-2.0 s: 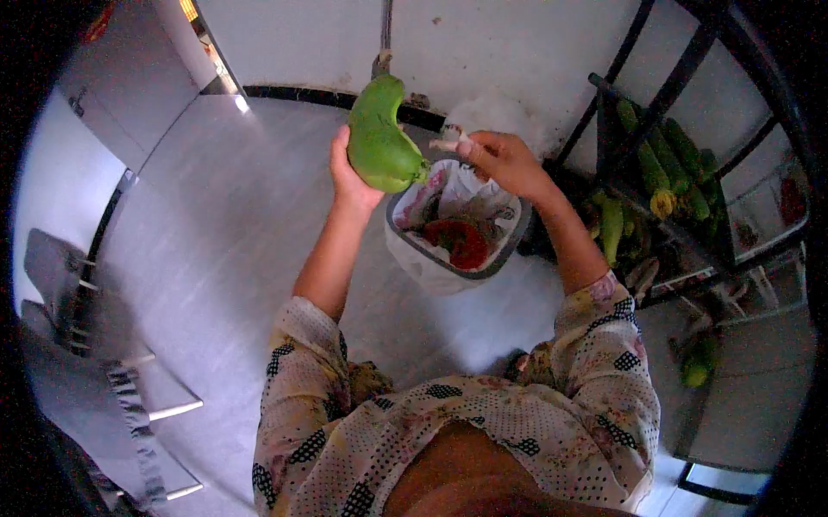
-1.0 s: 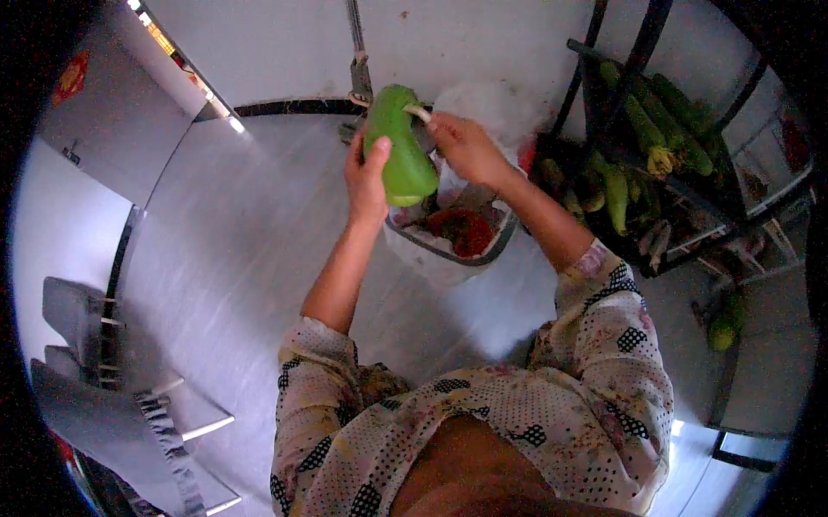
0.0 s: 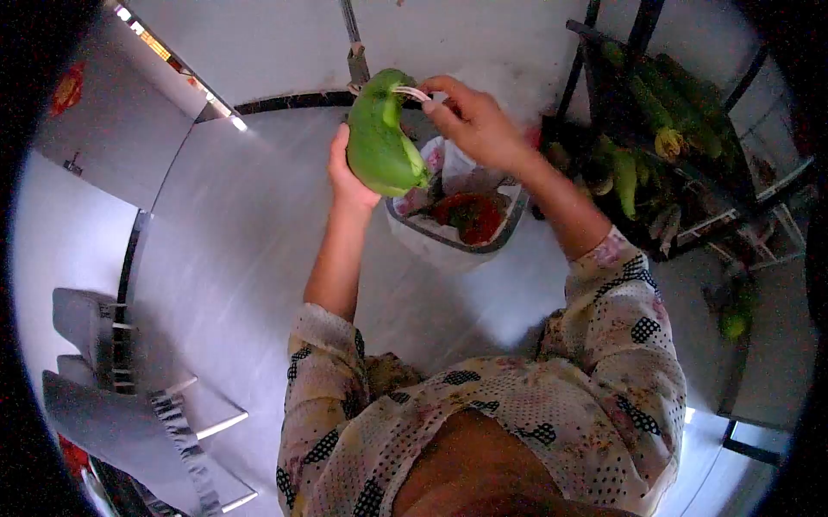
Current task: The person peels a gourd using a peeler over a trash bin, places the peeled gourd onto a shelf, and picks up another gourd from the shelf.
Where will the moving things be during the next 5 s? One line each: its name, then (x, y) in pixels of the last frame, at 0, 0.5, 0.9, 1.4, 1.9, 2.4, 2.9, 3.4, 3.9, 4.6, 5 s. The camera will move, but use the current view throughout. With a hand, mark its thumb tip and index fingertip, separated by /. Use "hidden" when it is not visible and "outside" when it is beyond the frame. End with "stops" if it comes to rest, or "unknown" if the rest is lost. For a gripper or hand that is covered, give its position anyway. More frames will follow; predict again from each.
curved green gourd: (379, 136) (372, 142) (355, 125) (357, 133) (366, 133) (394, 131) (363, 126) (397, 130) (383, 133) (382, 141) (373, 134)
pale pink peeler: (413, 93) (397, 146) (432, 191) (405, 126) (424, 128) (412, 102) (423, 175) (406, 117) (432, 160) (410, 136) (430, 129)
left hand: (338, 125)/(376, 108) (336, 138)/(363, 121) (317, 129)/(345, 106) (300, 147)/(349, 113) (327, 133)/(355, 114) (373, 123)/(373, 103) (324, 117)/(345, 105) (360, 118)/(384, 106) (358, 123)/(369, 109) (345, 132)/(371, 116) (336, 127)/(362, 114)
right hand: (427, 102)/(425, 95) (415, 151)/(414, 143) (450, 180)/(449, 175) (425, 133)/(418, 127) (446, 132)/(441, 131) (425, 113)/(429, 106) (442, 175)/(440, 170) (425, 126)/(419, 109) (453, 161)/(443, 156) (426, 147)/(417, 139) (448, 134)/(440, 132)

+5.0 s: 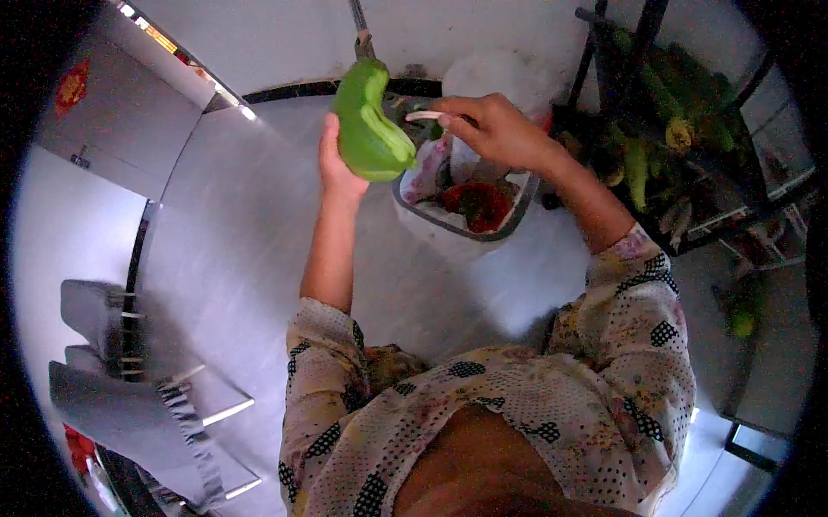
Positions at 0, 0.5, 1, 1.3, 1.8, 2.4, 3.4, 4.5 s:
curved green gourd: (367, 123) (381, 122) (407, 164) (404, 178) (387, 164) (385, 162) (393, 180) (400, 187)
pale pink peeler: (424, 116) (442, 131) (453, 130) (437, 145) (452, 118) (465, 125) (454, 133) (475, 154)
left hand: (328, 117)/(356, 102) (341, 110)/(369, 100) (391, 126)/(417, 132) (397, 136)/(415, 145) (368, 132)/(391, 137) (360, 135)/(387, 137) (367, 160)/(390, 152) (380, 188)/(397, 154)
right hand: (443, 122)/(436, 119) (465, 133)/(453, 126) (465, 144)/(451, 118) (455, 150)/(439, 131) (467, 134)/(459, 114) (477, 135)/(472, 118) (465, 142)/(454, 124) (485, 155)/(481, 144)

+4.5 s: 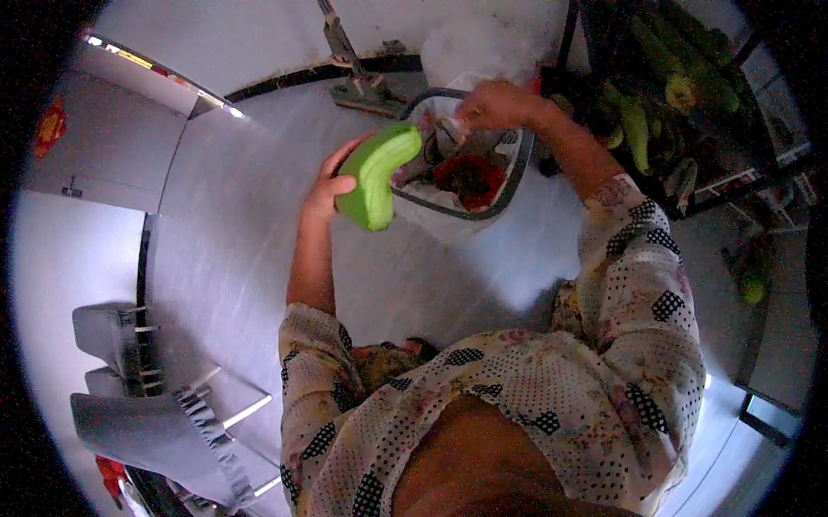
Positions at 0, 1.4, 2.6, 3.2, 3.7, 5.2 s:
curved green gourd: (374, 176) (361, 143) (403, 135) (393, 142) (402, 168) (399, 174)
pale pink peeler: (454, 129) (424, 101) (431, 116) (448, 101) (467, 129) (445, 128)
left hand: (350, 181)/(369, 140) (322, 130)/(374, 121) (387, 123)/(405, 119) (386, 143)/(387, 121) (394, 191)/(384, 142) (395, 208)/(381, 152)
right hand: (464, 130)/(459, 118) (441, 109)/(432, 91) (453, 122)/(436, 109) (463, 105)/(452, 93) (481, 126)/(482, 120) (454, 134)/(458, 125)

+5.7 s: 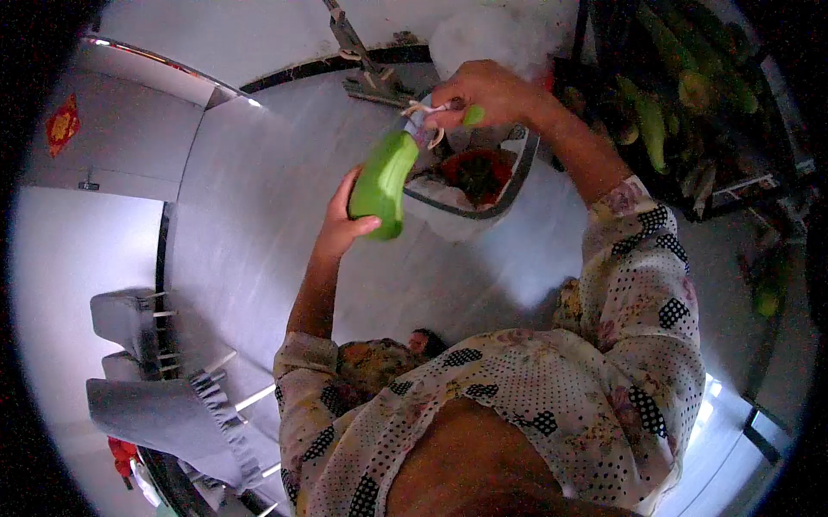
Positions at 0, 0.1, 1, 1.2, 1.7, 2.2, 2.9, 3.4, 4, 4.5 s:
curved green gourd: (383, 184) (393, 184) (378, 181) (383, 184) (400, 185) (407, 185) stops
pale pink peeler: (427, 118) (417, 136) (427, 92) (414, 128) (432, 138) (465, 133) (457, 128) (432, 148) (438, 142) (427, 152)
left hand: (380, 220)/(366, 166) (394, 221)/(379, 163) (350, 195)/(380, 165) (358, 196)/(387, 165) (402, 209)/(387, 168) (409, 221)/(394, 166) (405, 216)/(392, 164) (404, 215)/(401, 170) (399, 222)/(389, 172) (401, 215)/(396, 169)
right hand: (435, 125)/(456, 113) (425, 149)/(444, 133) (436, 107)/(444, 98) (428, 141)/(430, 130) (441, 142)/(449, 137) (466, 134)/(481, 127) (463, 128)/(474, 120) (440, 152)/(449, 140) (448, 142)/(460, 132) (436, 155)/(447, 144)

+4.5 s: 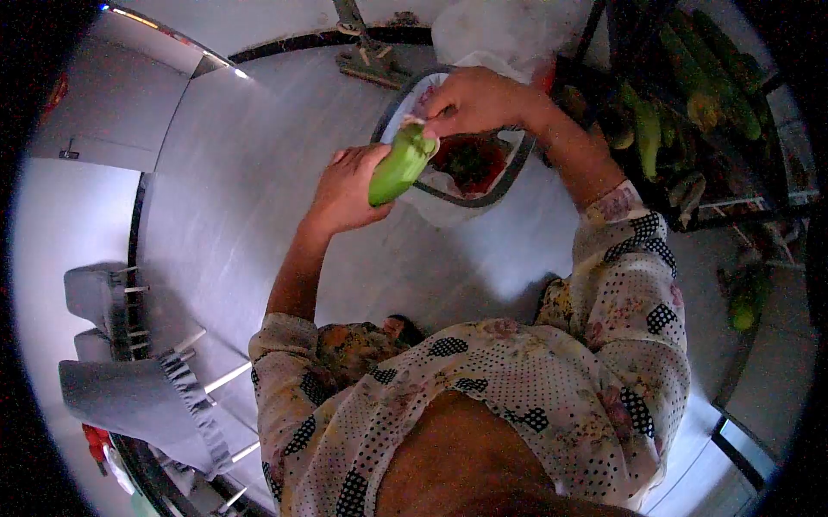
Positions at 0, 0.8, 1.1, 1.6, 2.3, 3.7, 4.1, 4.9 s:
curved green gourd: (400, 164) (397, 162) (388, 161) (390, 166) (390, 183) (395, 174) stops
pale pink peeler: (423, 131) (428, 119) (438, 106) (442, 158) (450, 272) (456, 240) (454, 242) (458, 249)
left hand: (386, 197)/(386, 147) (376, 196)/(382, 158) (369, 194)/(373, 154) (378, 191)/(373, 155) (389, 203)/(375, 158) (392, 201)/(375, 153) stops
right hand: (432, 135)/(444, 124) (434, 120)/(450, 113) (443, 111)/(458, 105) (451, 172)/(457, 167) (463, 269)/(461, 262) (466, 247)/(464, 237) (465, 242)/(464, 238) (472, 252)/(470, 244)

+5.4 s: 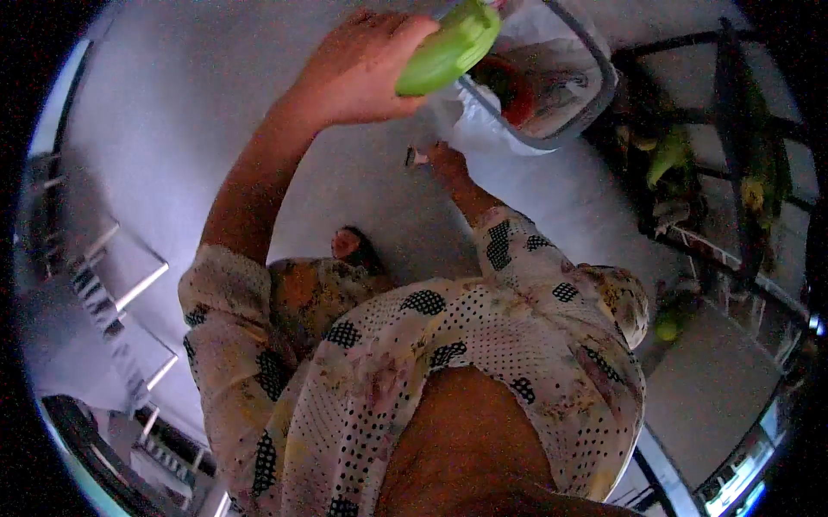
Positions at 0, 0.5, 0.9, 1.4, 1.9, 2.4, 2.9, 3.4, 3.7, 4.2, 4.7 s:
curved green gourd: (448, 49) (432, 32) (441, 57) (448, 56) (441, 45) (460, 61) (458, 58) (468, 22) (443, 20) (432, 22) outside
pale pink peeler: (415, 158) (456, 181) (510, 48) (474, 57) (511, 29) (496, 40) (508, 30) (552, 17) (522, 13) (484, 42) (518, 45)
left hand: (415, 87)/(432, 30) (408, 75)/(410, 12) (416, 99)/(424, 30) (435, 86)/(461, 6) (408, 82)/(433, 5) (412, 86)/(460, 31) (415, 82)/(455, 28) (434, 34)/outside (420, 19)/outside (437, 42)/outside (406, 8)/outside
right hand: (426, 166)/(425, 157) (479, 197)/(473, 176) (529, 62)/(530, 52) (497, 75)/(501, 55) (527, 41)/(537, 42) (508, 48)/(516, 46) (516, 30)/(502, 40) (537, 25)/(522, 29) (520, 26)/(517, 13) (500, 62)/(497, 47) (523, 57)/(532, 55)

